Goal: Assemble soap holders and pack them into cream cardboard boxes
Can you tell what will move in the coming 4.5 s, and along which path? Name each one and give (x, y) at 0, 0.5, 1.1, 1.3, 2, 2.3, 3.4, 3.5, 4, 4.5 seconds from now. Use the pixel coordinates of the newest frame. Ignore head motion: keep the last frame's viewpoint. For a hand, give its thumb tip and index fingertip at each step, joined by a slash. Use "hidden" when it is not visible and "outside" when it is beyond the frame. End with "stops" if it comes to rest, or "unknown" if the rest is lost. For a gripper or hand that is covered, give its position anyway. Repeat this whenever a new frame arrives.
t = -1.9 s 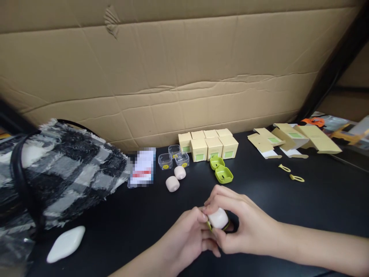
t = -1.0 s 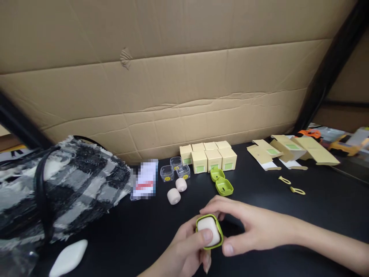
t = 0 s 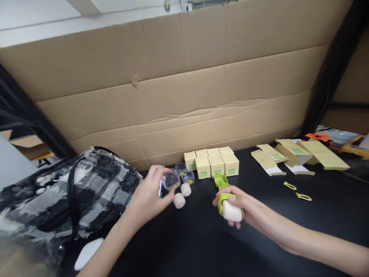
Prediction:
green soap holder lid: (227, 204) (222, 220) (221, 223) (221, 224) (214, 211) (212, 210) hidden hidden hidden hidden
clear plastic holder base: (170, 182) (212, 227) (210, 230) (212, 230) (213, 222) (212, 220) hidden hidden hidden hidden
cream cardboard box: (269, 158) (269, 158) (269, 158) (269, 158) (261, 158) (261, 158) (205, 205) (205, 207) (204, 207) (214, 214)
left hand: (174, 188)/(175, 177) (225, 238)/(211, 209) (223, 242)/(208, 207) (222, 243)/(209, 206) (210, 230)/(206, 207) (203, 226)/(204, 212) (208, 220)/(192, 195) (209, 219)/(193, 197) (199, 210)/(197, 196) (214, 224)/(205, 202)
right hand: (226, 195)/(220, 200) (226, 235)/(212, 210) (223, 241)/(210, 217) (223, 243)/(210, 221) (259, 162)/(260, 156) (263, 160)/(266, 154) (231, 234)/(213, 198) (230, 233)/(211, 199) (230, 256)/(211, 249) (234, 264)/(216, 265)

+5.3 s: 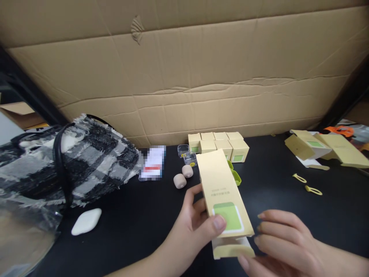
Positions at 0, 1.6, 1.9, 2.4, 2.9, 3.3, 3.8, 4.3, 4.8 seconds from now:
green soap holder lid: hidden (215, 194) (217, 193) (232, 216) (228, 213) hidden hidden hidden hidden
clear plastic holder base: hidden (213, 203) (214, 202) (219, 227) hidden hidden hidden hidden hidden
cream cardboard box: (225, 202) hidden (239, 245) (250, 255) (233, 218) (231, 211) (228, 211) (248, 165) (249, 136)
right hand: (240, 243)/(242, 251) (224, 201)/(213, 180) (223, 203)/(216, 192) (238, 228)/(236, 203) (244, 218)/(230, 206) (241, 206)/(232, 199) (230, 196)/(222, 196) (249, 178)/(245, 153) (244, 134)/(241, 130)

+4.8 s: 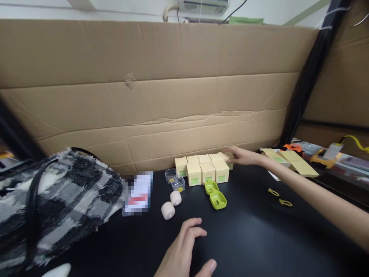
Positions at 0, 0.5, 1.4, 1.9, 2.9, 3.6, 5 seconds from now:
green soap holder lid: (218, 200) (218, 200) (209, 240) (206, 244) (209, 247) (211, 237) (214, 232)
yellow hanging loop: (274, 192) (274, 192) (274, 192) (276, 194) (214, 244) (216, 239) (218, 231)
cream cardboard box: (276, 158) (268, 162) (254, 168) stops
left hand: (203, 263)/(206, 237) (205, 264)/(208, 240) (210, 264)/(210, 230) (206, 262)/(210, 238) (221, 269)/(214, 230) (215, 251)/(209, 217) (215, 243)/(208, 222)

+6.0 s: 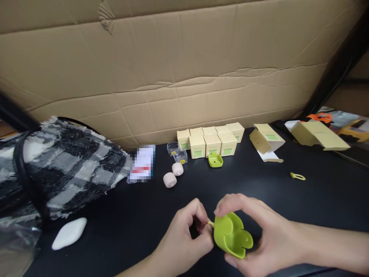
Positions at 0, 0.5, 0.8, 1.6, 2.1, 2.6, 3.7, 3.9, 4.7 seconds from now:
green soap holder lid: (232, 235) (205, 217) (203, 224) (205, 216) (201, 216) (204, 223) (211, 231) (208, 227) (223, 163)
yellow hanging loop: (210, 223) hidden hidden (204, 216) hidden hidden hidden hidden hidden
pale pink soap: (178, 168) (178, 168) (178, 168) (217, 203) (210, 214) (209, 218) (214, 226) (209, 224) (215, 164)
left hand: (212, 227)/(203, 229) (211, 218)/(211, 205) (209, 218)/(210, 214) (198, 206)/(213, 201) (198, 216)/(212, 206) (199, 212)/(211, 216) (204, 214)/(209, 221) (198, 218)/(212, 219) (204, 211)/(207, 216)
right hand: (234, 248)/(220, 218) (216, 238)/(191, 195) (186, 171)/(175, 165) (214, 217)/(207, 190) (212, 229)/(198, 212) (213, 229)/(192, 215) (213, 237)/(202, 233) (209, 248)/(193, 212) (221, 175)/(216, 156)

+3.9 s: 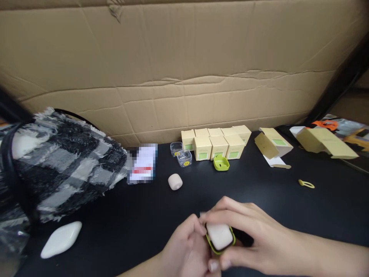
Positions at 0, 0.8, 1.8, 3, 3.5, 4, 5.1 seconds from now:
green soap holder lid: (220, 239) (233, 168) (226, 197) (218, 213) (215, 204) (216, 204) hidden
yellow hanging loop: hidden hidden (230, 186) (219, 209) (215, 200) (217, 200) hidden
pale pink soap: (219, 235) (224, 169) hidden hidden hidden hidden hidden
clear plastic holder base: (184, 158) (184, 158) (216, 215) (216, 224) (214, 215) (216, 215) hidden
cream cardboard box: (273, 144) (273, 144) (273, 144) (273, 144) (271, 144) hidden (221, 201)
left hand: (209, 229)/(223, 229) (217, 222)/(217, 226) (214, 230)/(211, 202) (210, 233)/(218, 208) (209, 219)/(210, 192) (210, 222)/(214, 192) (217, 215)/(191, 174)
right hand: (222, 264)/(204, 221) (230, 181)/(227, 160) (229, 211)/(222, 182) (235, 165)/(226, 167) (278, 127)/(282, 119) unknown

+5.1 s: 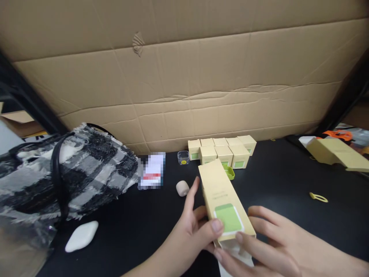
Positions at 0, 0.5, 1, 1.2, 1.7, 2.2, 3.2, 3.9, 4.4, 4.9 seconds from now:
green soap holder lid: hidden hidden hidden hidden hidden (230, 200) (227, 223) hidden hidden hidden
yellow hanging loop: hidden hidden hidden hidden hidden (231, 196) (230, 225) hidden hidden hidden
cream cardboard box: (226, 208) (219, 200) (221, 205) (221, 206) (227, 219) (231, 250) (230, 226) (231, 221) (231, 222) (231, 226)
left hand: (220, 218)/(197, 181) (217, 211)/(188, 174) (218, 213)/(190, 176) (220, 215)/(191, 178) (231, 243)/(197, 186) outside/(225, 233) (223, 248)/(213, 216) (223, 255)/(207, 202) (226, 254)/(213, 199) (230, 264)/(219, 207)
right hand: (233, 248)/(214, 252) (250, 257)/(224, 243) (248, 244)/(235, 249) (246, 236)/(234, 238) (255, 242)/(249, 251) (235, 211)/(221, 190) (239, 236)/(229, 232) (229, 204)/(223, 209) stops

